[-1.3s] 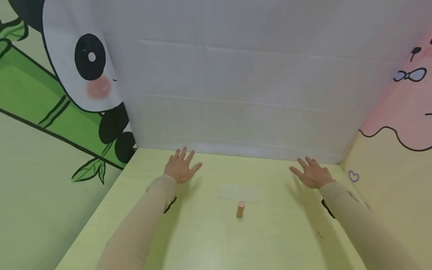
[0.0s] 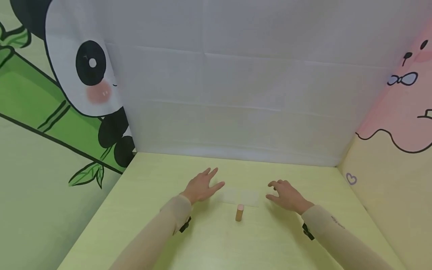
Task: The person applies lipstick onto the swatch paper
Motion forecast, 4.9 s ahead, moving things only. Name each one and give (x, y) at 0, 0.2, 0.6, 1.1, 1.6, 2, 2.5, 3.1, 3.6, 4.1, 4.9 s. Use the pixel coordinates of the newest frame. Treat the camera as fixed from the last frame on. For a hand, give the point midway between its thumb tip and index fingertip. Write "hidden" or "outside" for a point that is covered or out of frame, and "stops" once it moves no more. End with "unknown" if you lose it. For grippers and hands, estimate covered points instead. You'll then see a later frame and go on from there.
gold lipstick tube with red tip: (239, 218) (239, 218) (239, 218) (239, 218) (239, 216) (242, 211) (243, 211) (244, 207) (245, 208) (244, 212) (246, 216)
gold lipstick cap: (240, 210) (240, 210) (240, 210) (240, 210) (240, 210) (243, 205) (241, 206) (236, 205) (235, 205) (232, 210) (231, 212)
left hand: (214, 176) (215, 180) (213, 192) (220, 200) (230, 205) (238, 208) (236, 208) (234, 207) (234, 208) (230, 212) (230, 216)
right hand: (261, 191) (255, 196) (243, 209) (232, 217) (231, 215) (232, 210) (232, 211) (232, 208) (234, 209) (231, 213) (232, 218)

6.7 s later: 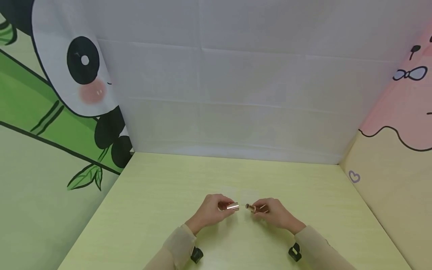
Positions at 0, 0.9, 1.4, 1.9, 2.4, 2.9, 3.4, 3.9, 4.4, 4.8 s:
gold lipstick tube with red tip: (257, 208) (258, 205) (259, 203) (256, 207) (254, 208) (251, 204) (250, 202) (249, 203) (250, 200) (250, 199)
left hand: (229, 208) (228, 207) (229, 206) (226, 210) (227, 209) (233, 202) (238, 200) (240, 201) (241, 198) (241, 196)
right hand: (246, 211) (249, 207) (250, 205) (247, 209) (244, 210) (243, 208) (241, 204) (240, 205) (243, 202) (244, 199)

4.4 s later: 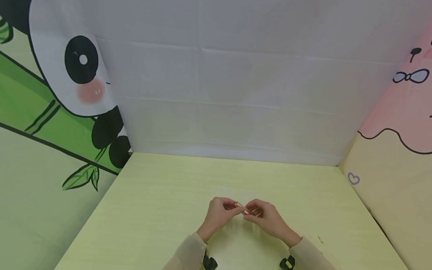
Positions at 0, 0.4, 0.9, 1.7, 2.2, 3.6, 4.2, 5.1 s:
gold lipstick tube with red tip: (245, 210) (246, 209) (247, 204) (247, 207) (247, 204) (248, 204) (247, 207) (250, 202)
right hand: (238, 212) (239, 209) (241, 204) (240, 205) (241, 203) (243, 205) (241, 208) (243, 202)

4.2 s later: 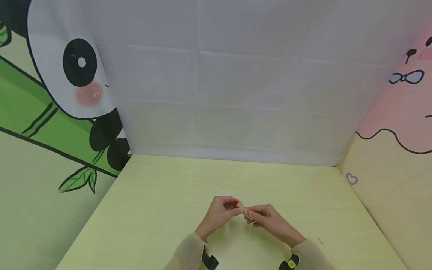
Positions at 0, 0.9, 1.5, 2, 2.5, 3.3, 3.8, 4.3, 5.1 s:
gold lipstick tube with red tip: (245, 211) (247, 205) (248, 205) (251, 204) (256, 201) stops
left hand: (237, 207) (237, 204) (236, 203) (229, 202) (231, 200) (235, 200) stops
right hand: (239, 211) (241, 205) (244, 204) (247, 204) (251, 202) (253, 199) stops

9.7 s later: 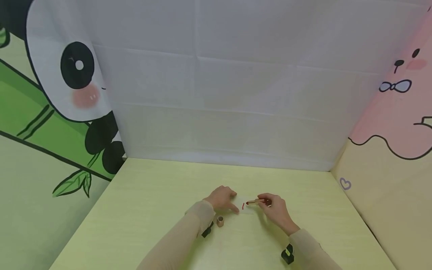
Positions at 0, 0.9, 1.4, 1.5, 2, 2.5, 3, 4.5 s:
gold lipstick tube with red tip: (257, 201) (249, 200) (241, 201) (240, 201) (237, 199) (235, 197) (233, 197) (231, 199)
left hand: (231, 202) (217, 199) (213, 201) stops
right hand: (251, 199) (243, 198) (235, 198) (234, 198) (232, 197) (230, 195) (226, 196) (224, 198)

